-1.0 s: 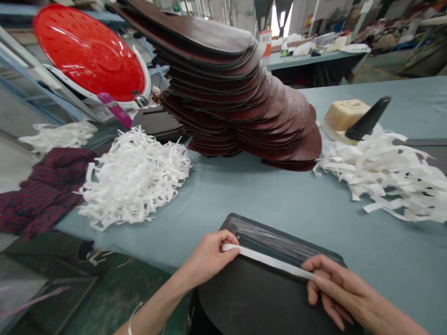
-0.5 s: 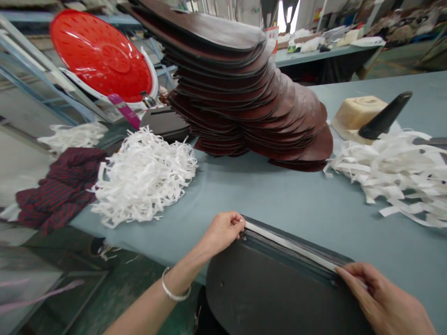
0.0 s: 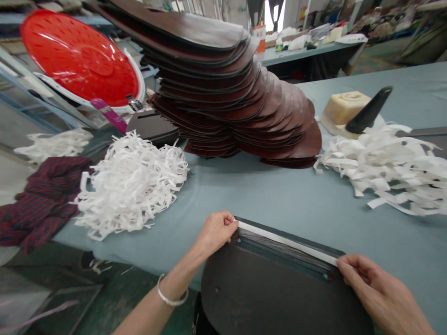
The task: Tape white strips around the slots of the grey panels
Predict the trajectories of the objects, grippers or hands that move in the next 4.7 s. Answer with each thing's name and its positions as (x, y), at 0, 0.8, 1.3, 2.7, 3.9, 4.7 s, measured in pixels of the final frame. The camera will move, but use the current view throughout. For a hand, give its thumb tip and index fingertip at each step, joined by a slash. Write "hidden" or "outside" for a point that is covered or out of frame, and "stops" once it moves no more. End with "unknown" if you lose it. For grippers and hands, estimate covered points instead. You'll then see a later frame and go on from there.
grey slotted panel: (279, 286) (279, 286) (279, 286) (270, 297) (236, 257) (216, 240)
white tape strip: (286, 242) (288, 240) (262, 228) (275, 244) (241, 222) (255, 223)
left hand: (236, 223)/(234, 227) (238, 222)/(233, 224) (235, 236)/(243, 222) (234, 235)/(240, 216) (221, 222)/(230, 213) (161, 183)/(166, 174)
right hand: (337, 259)/(339, 268) (340, 257)/(344, 263) (290, 246)/(282, 240) (353, 279)/(330, 264) (276, 226)/(273, 228) (194, 192)/(200, 196)

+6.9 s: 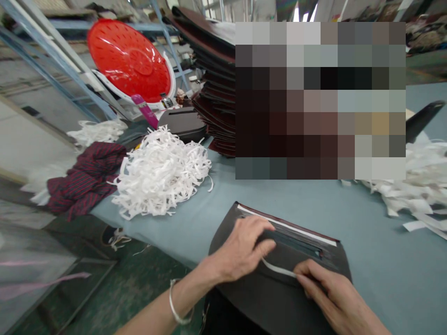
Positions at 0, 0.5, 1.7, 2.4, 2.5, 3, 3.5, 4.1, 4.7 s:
grey slotted panel: (278, 279) (278, 279) (278, 279) (278, 279) (278, 279) (278, 279) (260, 259) (260, 265) (263, 266)
white tape strip: (281, 271) (278, 253) (278, 239) (280, 241) (279, 241) (272, 236) (262, 229) (275, 241) (261, 231)
left hand: (266, 241)/(270, 235) (245, 234)/(240, 239) (239, 222)/(240, 223) (257, 252)/(262, 232) (263, 255)/(264, 233) (243, 225)/(243, 212) (223, 203)/(222, 190) (230, 218)/(237, 207) (235, 221)/(242, 218)
right hand: (299, 276)/(299, 288) (315, 269)/(313, 273) (322, 259)/(325, 269) (327, 262)/(329, 269) (327, 261)/(327, 265) (289, 241)/(281, 242) (284, 242)/(284, 243) (247, 217)/(243, 217) (279, 248)/(272, 240)

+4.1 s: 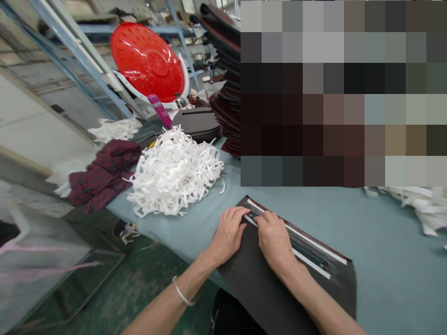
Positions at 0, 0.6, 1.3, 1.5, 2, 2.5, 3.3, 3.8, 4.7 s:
grey slotted panel: (276, 277) (280, 279) (275, 281) (279, 283) (273, 274) (286, 286) (279, 272) (284, 241) (281, 243)
white tape strip: (293, 252) (280, 242) (269, 234) (288, 250) (284, 246) (297, 257) (275, 251) stops
left hand: (244, 224)/(252, 213) (249, 227)/(257, 224) (250, 228)/(257, 225) (249, 228)/(257, 225) (303, 282)/(306, 260) (281, 266)/(291, 251) (279, 279)/(275, 233) (250, 217)/(260, 209) (269, 222)/(272, 219)
right hand: (261, 224)/(257, 223) (298, 261)/(289, 251) (275, 246)/(270, 239) (316, 280)/(304, 262) (332, 294)/(315, 269) (330, 297)/(314, 275) (319, 305)/(307, 302) unknown

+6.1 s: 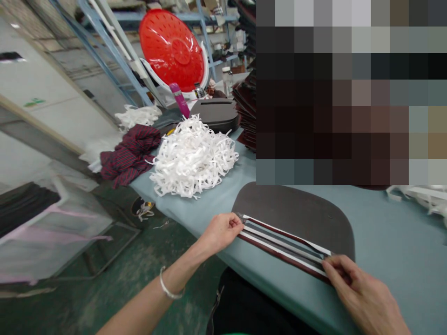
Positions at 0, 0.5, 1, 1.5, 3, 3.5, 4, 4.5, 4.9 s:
white tape strip: (282, 244) (281, 243) (286, 240) (290, 240) (288, 238) (269, 224) (268, 225) (255, 218) (283, 239)
left hand: (243, 225)/(242, 230) (241, 225)/(240, 229) (243, 226)/(246, 226) (248, 248)/(257, 231) (248, 242)/(256, 227) (247, 230)/(251, 214) (245, 226)/(249, 213) (245, 226)/(248, 213) (245, 224)/(249, 209)
right hand: (324, 263)/(326, 269) (325, 265)/(328, 271) (328, 261)/(329, 271) (330, 264)/(333, 273) (330, 264)/(331, 271) (290, 243)/(284, 241) (297, 233)/(292, 238) (270, 222)/(269, 228) (251, 221)/(247, 215)

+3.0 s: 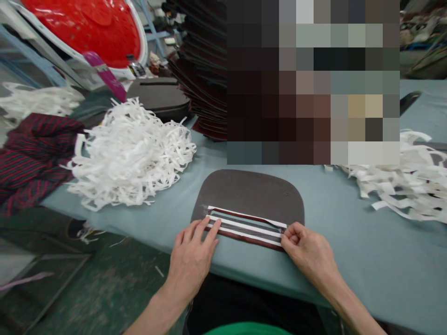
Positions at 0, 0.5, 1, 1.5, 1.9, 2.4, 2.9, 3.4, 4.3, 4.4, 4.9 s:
white tape strip: (247, 216) (247, 216) (247, 216) (247, 216) (247, 216) (247, 216) (247, 216) (238, 209) stops
white tape strip: (247, 227) (227, 218) (226, 219) (212, 215) (241, 231) (233, 229) (240, 225) (220, 210) stops
left hand: (213, 239)/(221, 221) (211, 226)/(214, 209) (209, 223)/(211, 208) (208, 223)/(210, 209) (208, 221)/(211, 204) (210, 222)/(212, 205) (206, 213)/(212, 202) (250, 239)/(259, 224) (252, 244)/(266, 230) (253, 246)/(267, 230) (254, 246)/(260, 226)
right hand: (287, 237)/(288, 242) (253, 228)/(249, 227) (259, 217)/(256, 222) (234, 213)/(234, 218) (214, 216)/(210, 210) (278, 249)/(265, 236) (277, 249)/(272, 250) (268, 234)/(267, 234) (275, 230)/(274, 229) (279, 230)/(275, 228) (277, 227)/(275, 225)

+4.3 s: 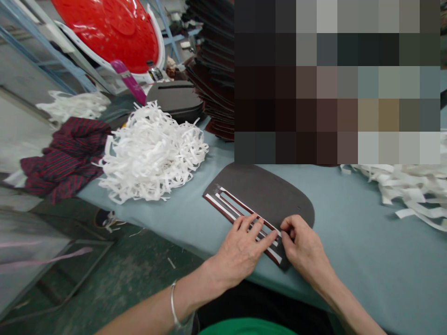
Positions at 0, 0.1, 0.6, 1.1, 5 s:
left hand: (261, 245)/(276, 232) (262, 246)/(277, 232) (263, 246)/(269, 227) (264, 249)/(275, 243) unknown

